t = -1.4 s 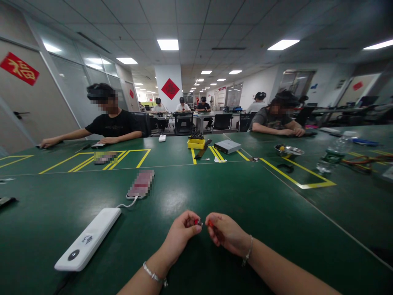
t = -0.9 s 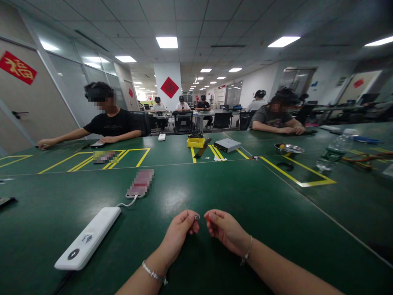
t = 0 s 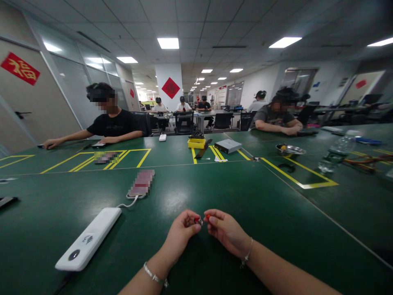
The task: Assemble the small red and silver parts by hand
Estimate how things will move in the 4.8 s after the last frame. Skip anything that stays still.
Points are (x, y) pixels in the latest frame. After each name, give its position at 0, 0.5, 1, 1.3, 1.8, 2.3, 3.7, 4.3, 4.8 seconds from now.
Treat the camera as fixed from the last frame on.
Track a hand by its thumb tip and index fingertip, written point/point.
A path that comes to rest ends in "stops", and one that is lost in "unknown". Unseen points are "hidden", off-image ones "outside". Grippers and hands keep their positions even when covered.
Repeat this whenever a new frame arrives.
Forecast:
small silver and dark metal part: (200, 221) (196, 218) (202, 221) (200, 221) (199, 220) hidden (338, 217) hidden hidden
small red plastic part: (207, 218) (205, 218) (206, 217) (204, 219) (202, 218) (263, 188) (333, 213) hidden hidden
left hand: (202, 226)/(199, 220) (194, 213)/(198, 227) (202, 226)/(203, 220) (201, 225)/(202, 220) (201, 224)/(201, 223) (190, 221)/(187, 208) (193, 227)/(196, 213) stops
right hand: (209, 219)/(207, 216) (209, 222)/(208, 217) (208, 218)/(206, 215) (208, 219)/(201, 215) (204, 222)/(199, 216) (263, 190)/(260, 191) (202, 235)/(194, 222) (300, 196)/(301, 190) (318, 212)/(322, 211)

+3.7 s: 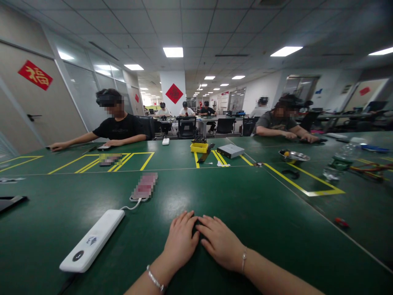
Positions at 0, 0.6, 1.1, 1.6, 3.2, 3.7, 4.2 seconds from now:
small silver and dark metal part: (344, 225) hidden hidden hidden hidden hidden (199, 228)
small red plastic part: (338, 221) hidden hidden hidden hidden (220, 214) hidden
left hand: (196, 232)/(198, 218) (196, 233)/(198, 220) (197, 233)/(199, 220) (196, 233)/(199, 220) (198, 220)/(197, 217) (200, 224)/(201, 223) (203, 233)/(204, 227)
right hand: (204, 241)/(196, 227) (305, 203)/(306, 197) (324, 221)/(329, 220) (318, 206)/(318, 203) (306, 206)/(306, 204) (228, 215)/(225, 210) (210, 224)/(211, 230)

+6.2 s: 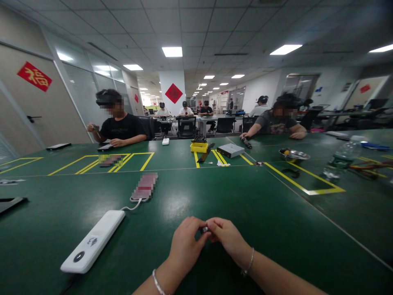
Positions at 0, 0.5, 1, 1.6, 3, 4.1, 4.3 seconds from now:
small silver and dark metal part: (204, 230) (204, 230) (203, 232) hidden hidden (206, 230) (231, 227)
small red plastic part: hidden hidden (206, 229) hidden (206, 225) (205, 226) (237, 191)
left hand: (206, 234)/(207, 231) (205, 232)/(206, 231) (203, 232)/(203, 234) (199, 231)/(203, 233) (206, 233)/(209, 226) (204, 233)/(205, 219) (195, 228)/(195, 217)
right hand: (206, 222)/(205, 231) (207, 224)/(205, 232) (207, 223)/(200, 232) (200, 231)/(195, 227) (207, 231)/(205, 228) (208, 223)/(204, 222) (239, 195)/(237, 195)

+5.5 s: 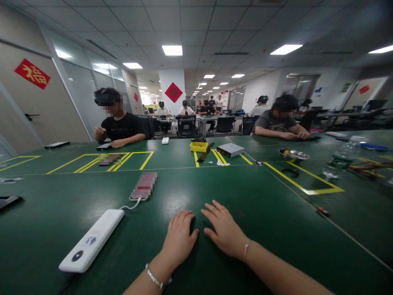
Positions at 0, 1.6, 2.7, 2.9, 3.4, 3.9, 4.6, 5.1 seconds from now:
small silver and dark metal part: (325, 214) hidden hidden hidden hidden (196, 216) stops
small red plastic part: (321, 211) hidden (312, 208) (313, 209) (306, 210) (306, 210) (292, 201) (286, 197)
left hand: (194, 230)/(195, 217) (196, 229)/(197, 219) (194, 229)/(197, 220) (195, 229)/(197, 221) (201, 230)/(200, 216) (199, 223)/(199, 218) stops
right hand: (209, 227)/(204, 211) (316, 207)/(315, 209) (316, 210)/(313, 207) (319, 211)/(316, 206) (218, 206)/(219, 203) (200, 217)/(201, 217) (282, 197)/(285, 192) (284, 202)/(280, 201)

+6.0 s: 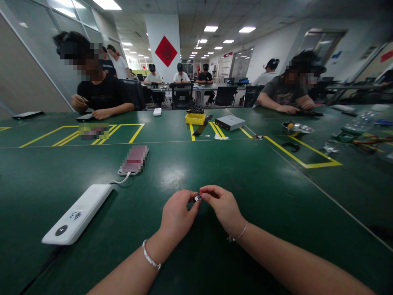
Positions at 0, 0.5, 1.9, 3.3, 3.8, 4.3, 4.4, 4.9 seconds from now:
small silver and dark metal part: (196, 198) (193, 198) hidden (331, 190) hidden hidden hidden (197, 197)
small red plastic part: (242, 182) (197, 194) hidden (323, 185) stops
left hand: (198, 201)/(198, 199) (195, 200)/(194, 199) (194, 204)/(195, 195) (195, 205)/(197, 192) (195, 205)/(198, 192) (195, 205)/(198, 192) (197, 205)/(197, 190) (196, 201)/(199, 198)
right hand: (202, 195)/(200, 191) (205, 196)/(198, 187) (328, 190)/(322, 186) (254, 171)/(253, 166) unknown

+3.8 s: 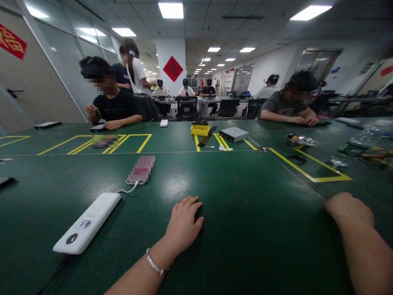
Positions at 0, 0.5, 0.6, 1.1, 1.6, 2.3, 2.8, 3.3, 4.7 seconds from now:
small red plastic part: (332, 201) (332, 201) (332, 201) (332, 201) (285, 201) (221, 202) hidden hidden hidden
left hand: (201, 218)/(203, 204) (201, 218)/(203, 204) (202, 217)/(203, 202) (202, 213)/(204, 210) (197, 208)/(199, 207) (200, 209)/(201, 207) (200, 208)/(203, 209) (200, 213)/(203, 206) (205, 217)/(205, 210)

